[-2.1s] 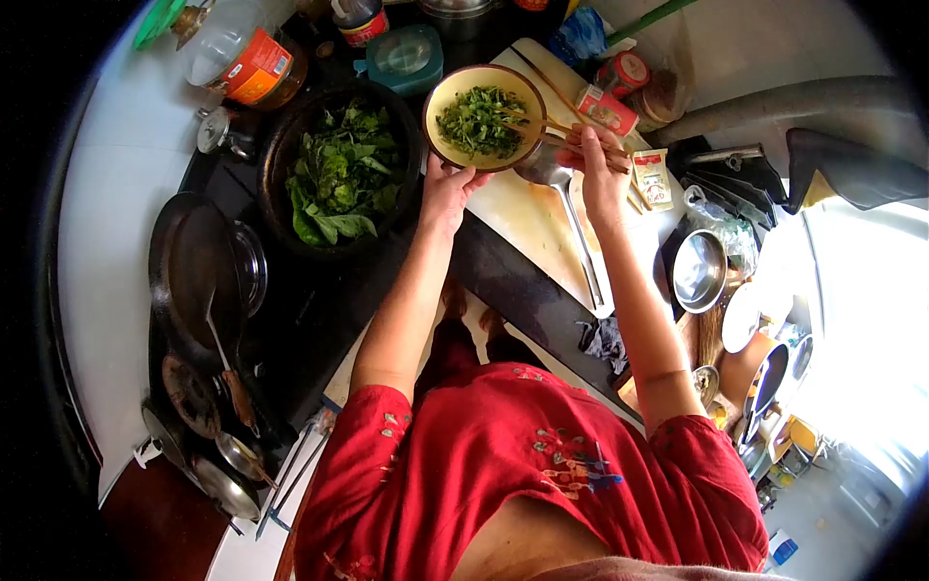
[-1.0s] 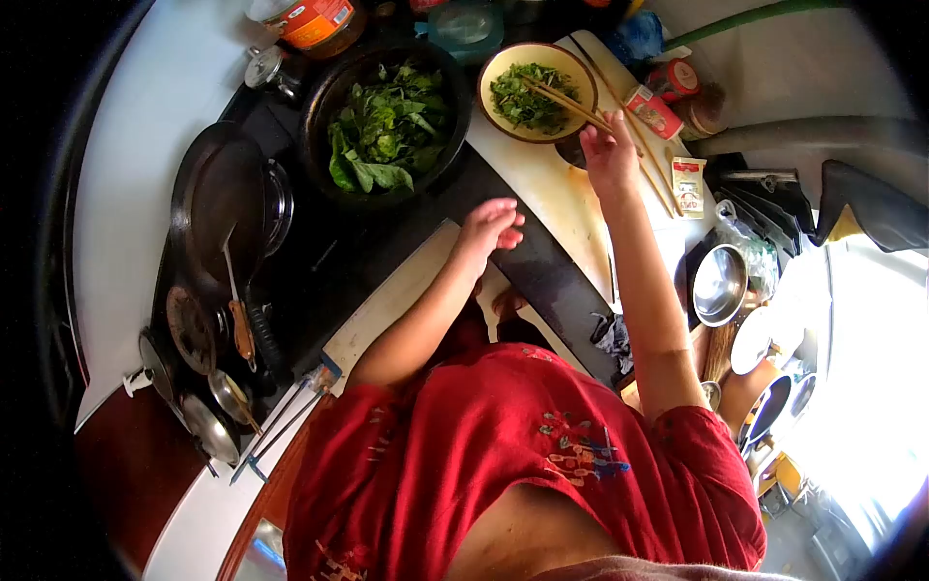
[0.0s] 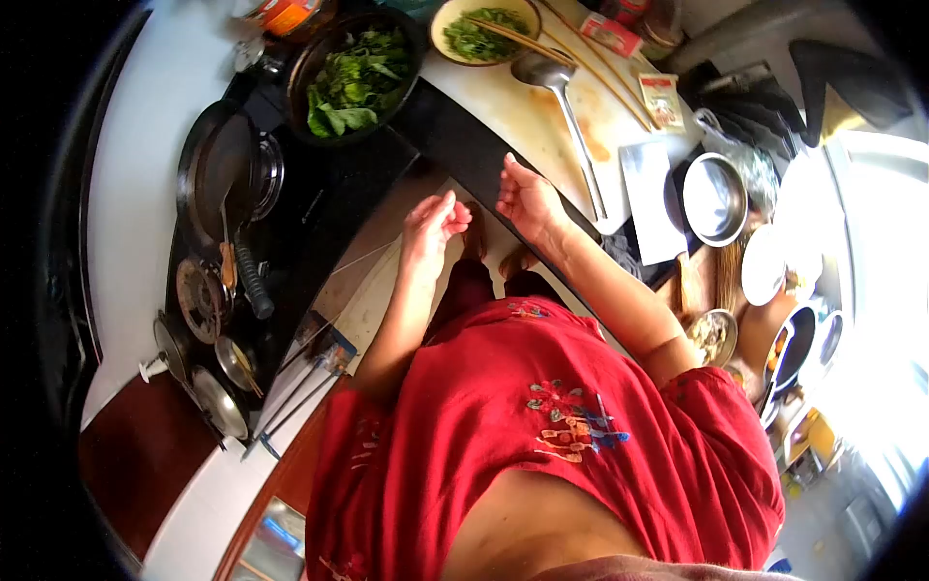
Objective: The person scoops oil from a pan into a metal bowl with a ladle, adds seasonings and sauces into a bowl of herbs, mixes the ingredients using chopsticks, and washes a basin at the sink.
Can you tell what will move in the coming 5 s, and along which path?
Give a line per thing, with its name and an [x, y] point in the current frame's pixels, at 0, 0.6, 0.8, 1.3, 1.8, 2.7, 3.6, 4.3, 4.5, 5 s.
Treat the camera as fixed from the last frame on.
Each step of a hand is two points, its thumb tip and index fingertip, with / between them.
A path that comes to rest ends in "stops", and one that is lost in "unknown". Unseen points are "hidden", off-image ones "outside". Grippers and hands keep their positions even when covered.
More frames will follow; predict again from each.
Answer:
left hand: [451, 201]/[457, 193] [455, 192]/[513, 193] [437, 227]/[479, 236] [508, 288]/[533, 299] [653, 440]/[650, 446] [734, 501]/[728, 501] [748, 509]/[745, 508] [771, 482]/[769, 480] [770, 476]/[769, 473] [773, 474]/[770, 472]
right hand: [510, 156]/[508, 177] [621, 251]/[592, 234] [560, 295]/[546, 293] [585, 361]/[575, 357] [647, 497]/[647, 496] [698, 523]/[700, 522] [732, 523]/[733, 523] [780, 490]/[779, 489] [792, 466]/[789, 464] [785, 464]/[782, 463]

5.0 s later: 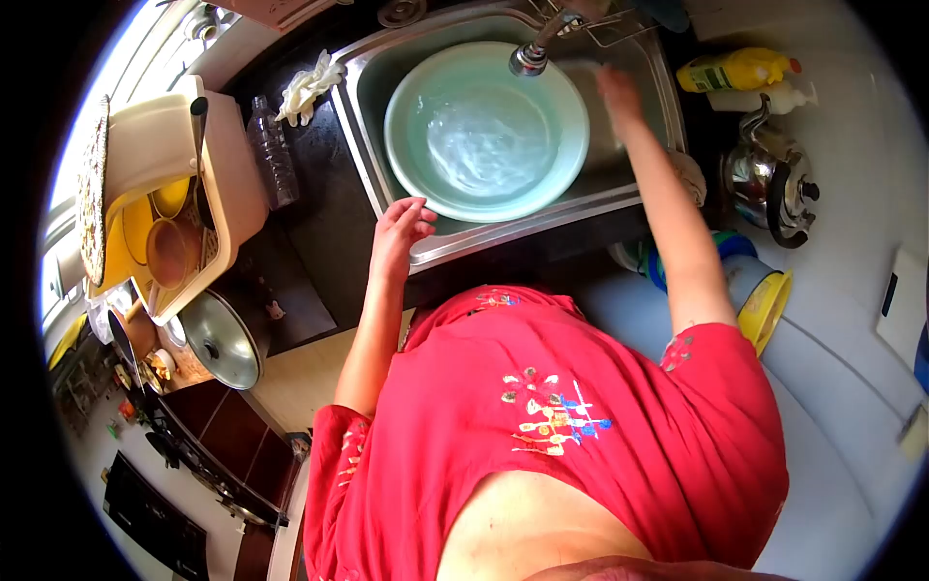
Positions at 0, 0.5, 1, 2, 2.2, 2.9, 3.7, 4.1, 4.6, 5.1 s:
pale green plastic basin: [486, 132] [483, 132] [483, 132] [481, 125] [479, 126] [467, 128] stops
left hand: [417, 203]/[424, 201] [435, 218]/[432, 214] [443, 213]/[440, 222] [452, 208]/[453, 213] [433, 196]/[436, 199] [277, 273]/[321, 235] [334, 397]/[319, 348] [305, 426]/[307, 396] [294, 538]/[273, 519] [280, 508]/[276, 499]
right hand: [601, 68]/[596, 79] [573, 178]/[582, 178] [572, 173]/[583, 180] [556, 168]/[568, 166] [566, 158]/[575, 168] [452, 207]/[430, 215] [319, 332]/[299, 302] [314, 435]/[301, 401] [235, 474]/[223, 454] [269, 516]/[280, 518]

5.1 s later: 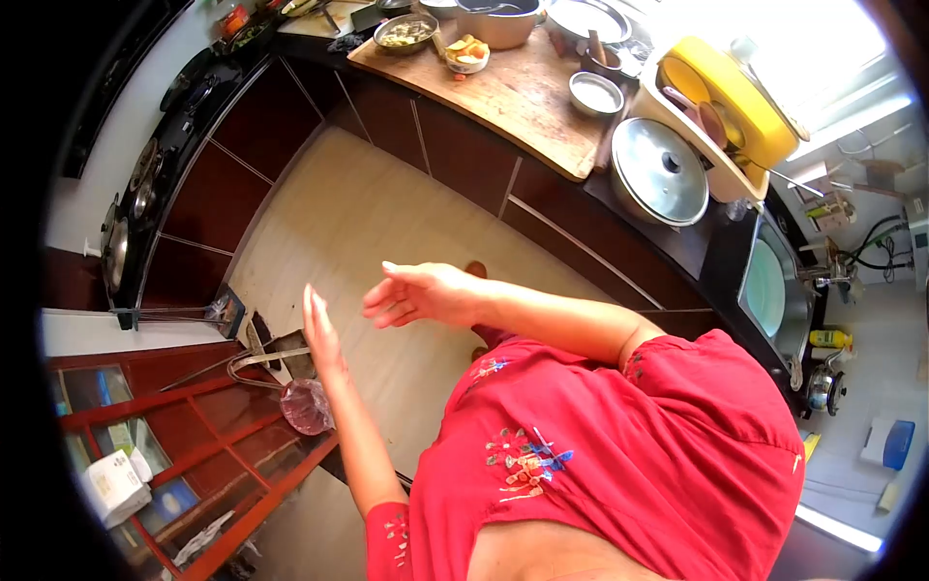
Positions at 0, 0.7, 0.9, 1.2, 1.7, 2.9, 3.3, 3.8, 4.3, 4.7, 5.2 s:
left hand: [314, 298]/[310, 284] [285, 277]/[293, 282] [275, 258]/[283, 263] [245, 226]/[251, 231] [228, 182]/[233, 186] [252, 108]/[255, 110] [234, 144]/[237, 145] [227, 140]/[230, 143] [230, 149]/[231, 153] [234, 140]/[236, 143] [226, 35]/[234, 33]
right hand: [387, 266]/[372, 301] [335, 99]/[326, 107] [318, 104]/[311, 111] [307, 81]/[298, 86] [264, 66]/[259, 75] [305, 15]/[299, 17] [270, 21]/[264, 25] [260, 22]/[254, 26] [264, 25]/[258, 28] [269, 22]/[264, 25] [253, 9]/[255, 18]

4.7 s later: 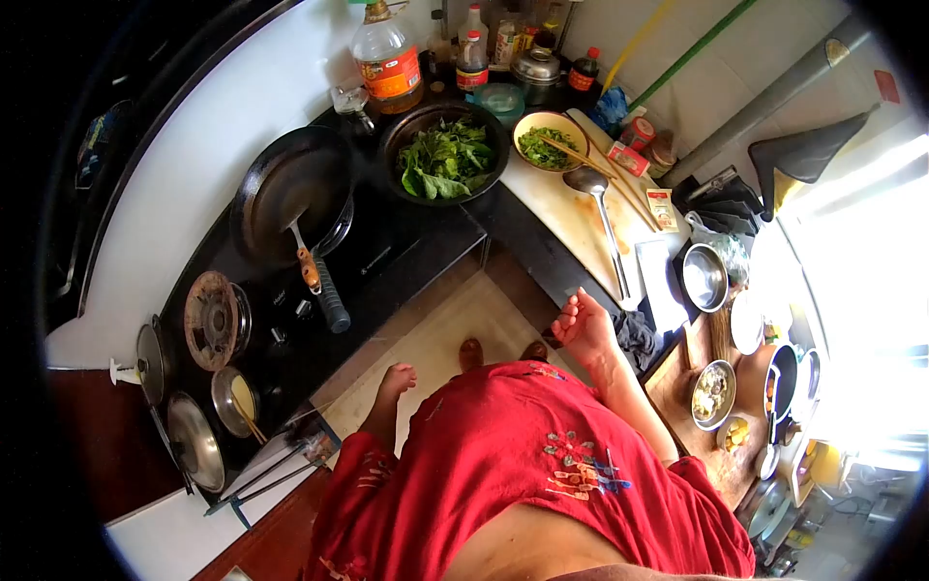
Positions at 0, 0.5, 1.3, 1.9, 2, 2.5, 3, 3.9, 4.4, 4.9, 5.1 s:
left hand: [413, 369]/[414, 372] [510, 314]/[501, 271] [603, 246]/[586, 213] [604, 280]/[591, 248] [606, 293]/[596, 253] [583, 312]/[575, 261] [445, 332]/[454, 339] [409, 313]/[443, 317] [422, 318]/[447, 323] [429, 321]/[449, 327] [442, 326]/[452, 327]
right hand: [581, 289]/[576, 302] [587, 276]/[560, 264] [566, 250]/[546, 229] [564, 261]/[554, 268] [563, 262]/[553, 271] [565, 239]/[537, 233] [634, 229]/[622, 218] [612, 260]/[606, 266] [593, 269]/[586, 275] [588, 274]/[580, 281] [589, 277]/[582, 284]

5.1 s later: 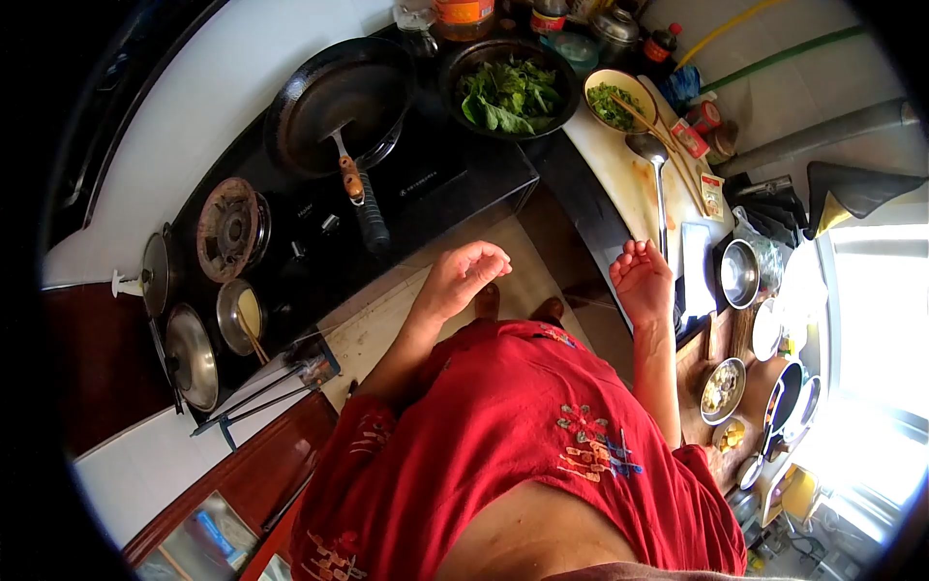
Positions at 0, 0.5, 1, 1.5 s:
left hand: [500, 260]/[506, 264] [510, 265]/[512, 261] [518, 259]/[518, 257] [512, 249]/[517, 246]
right hand: [650, 243]/[644, 248] [647, 243]/[639, 249] [643, 242]/[635, 248] [629, 239]/[621, 246]

